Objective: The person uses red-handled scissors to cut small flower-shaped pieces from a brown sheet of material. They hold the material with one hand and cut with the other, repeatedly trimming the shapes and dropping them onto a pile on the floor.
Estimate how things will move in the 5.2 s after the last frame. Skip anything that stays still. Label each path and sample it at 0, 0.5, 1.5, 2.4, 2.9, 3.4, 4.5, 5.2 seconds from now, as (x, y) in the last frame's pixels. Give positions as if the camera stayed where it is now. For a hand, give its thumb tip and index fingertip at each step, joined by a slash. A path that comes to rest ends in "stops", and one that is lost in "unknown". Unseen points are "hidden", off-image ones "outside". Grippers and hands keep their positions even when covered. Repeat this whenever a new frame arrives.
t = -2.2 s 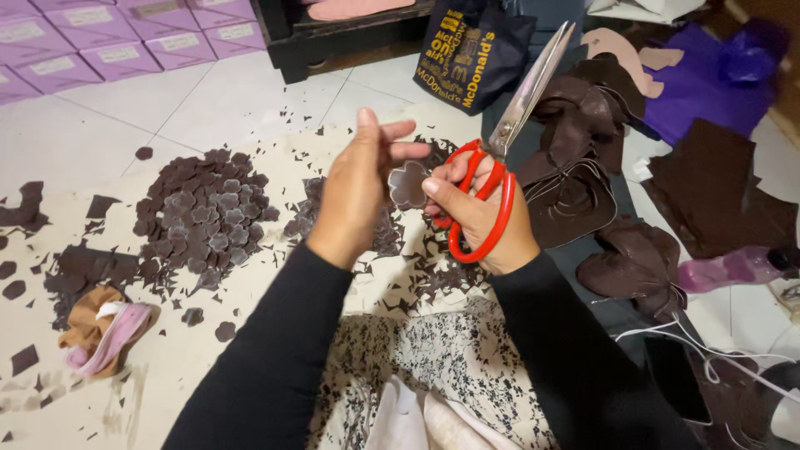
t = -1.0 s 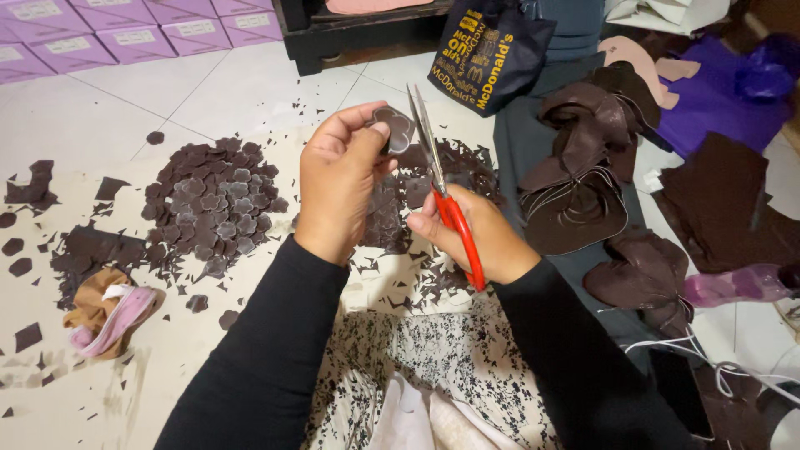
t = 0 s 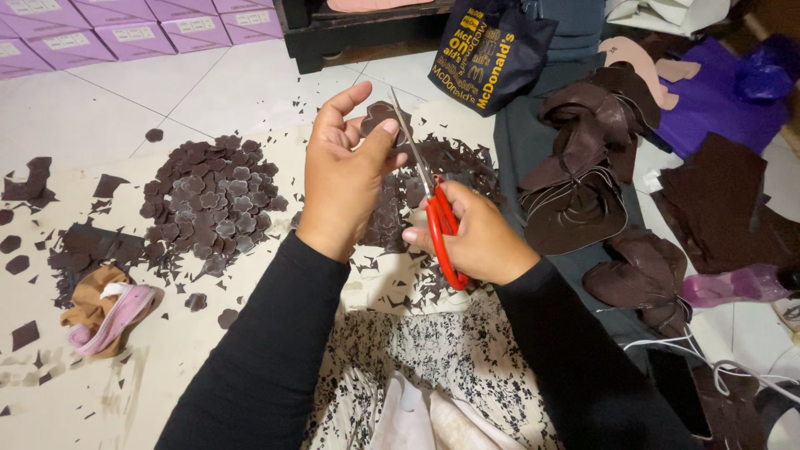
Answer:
red-handled scissors: (431, 194) (441, 188) (443, 190) (446, 189) (447, 182) (446, 181) (450, 180) (462, 183)
small brown flower-shaped piece: (385, 122) (386, 121) (390, 123) (403, 132) (414, 131) (412, 130) (381, 121) hidden
left hand: (390, 124)/(369, 87) (390, 122)/(359, 83) (395, 123)/(359, 84) (404, 131)/(401, 123) (408, 127)/(405, 126) (403, 124)/(402, 123) (393, 133)/(382, 91) (279, 171)/(280, 179)
right hand: (407, 232)/(420, 210) (444, 199)/(427, 215) (442, 196)/(445, 231) (442, 195)/(442, 228) (444, 190)/(438, 221) (438, 188)/(438, 224) (437, 182)/(448, 221) (439, 197)/(463, 221)

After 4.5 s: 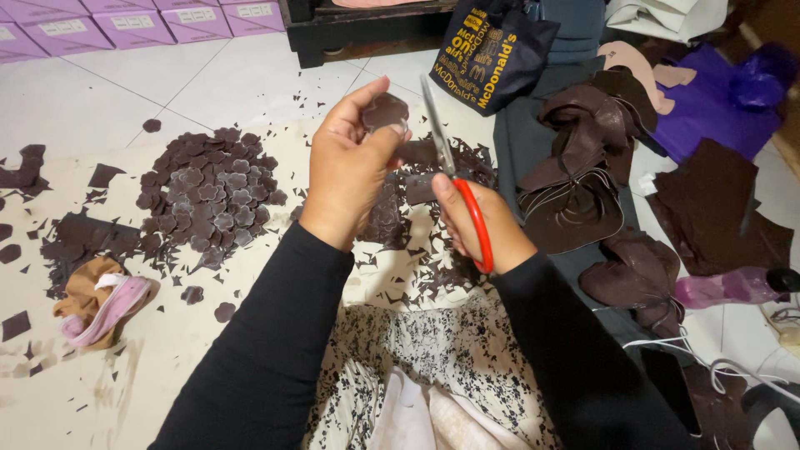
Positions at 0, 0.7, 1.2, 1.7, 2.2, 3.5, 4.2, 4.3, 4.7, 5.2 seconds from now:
red-handled scissors: (452, 176) (464, 179) (448, 191) (474, 203) (482, 203) (510, 236) (508, 234) (511, 237) (518, 249) (501, 242)
long brown strip with flower outlines: hidden hidden hidden hidden hidden (333, 199) (333, 199) (333, 199) (332, 201) (346, 212)
bunch of marked brown strips: (388, 212) (388, 212) (388, 212) (388, 212) (388, 212) (371, 210) (386, 245) (387, 242) (403, 246) (403, 246)
left hand: (398, 128)/(388, 85) (280, 164)/(281, 172) (274, 169)/(249, 151) (427, 286)/(393, 263) (384, 306)/(351, 285) (374, 251)/(363, 230) (420, 282)/(378, 268) (411, 260)/(369, 259) (346, 228)/(313, 234) (351, 229)/(339, 234)
right hand: (440, 178)/(450, 217) (441, 193)/(464, 218) (430, 212)/(451, 227) (452, 226)/(483, 243) (463, 231)/(487, 245) (485, 262)/(499, 261) (481, 255)/(502, 264) (484, 259)/(506, 265) (491, 273)/(511, 274) (476, 266)/(494, 267)

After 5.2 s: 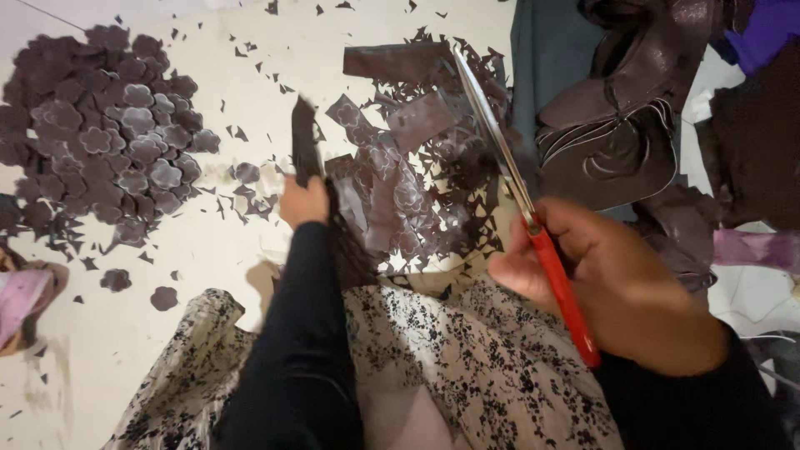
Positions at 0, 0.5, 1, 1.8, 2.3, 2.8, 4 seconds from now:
red-handled scissors: (534, 228) (539, 211) (520, 207) (546, 93) (537, 71) (551, 61) (678, 78)
long brown strip with flower outlines: (305, 150) (332, 178) (340, 197) (347, 222) stops
pointed brown strip with flower outlines: hidden hidden hidden outside (440, 113) (456, 92) (530, 125)
left hand: (317, 166)/(302, 171) (342, 175)/(308, 170) (399, 221)/(374, 181) outside (398, 164)/(399, 148) (222, 387)/(236, 365) (557, 390)/(529, 354)
right hand: (494, 267)/(518, 259) (500, 262)/(520, 263) (485, 261)/(515, 264) (498, 110)/(493, 124) (452, 107)/(485, 108) (474, 82)/(507, 86) (564, 121)/(607, 120)

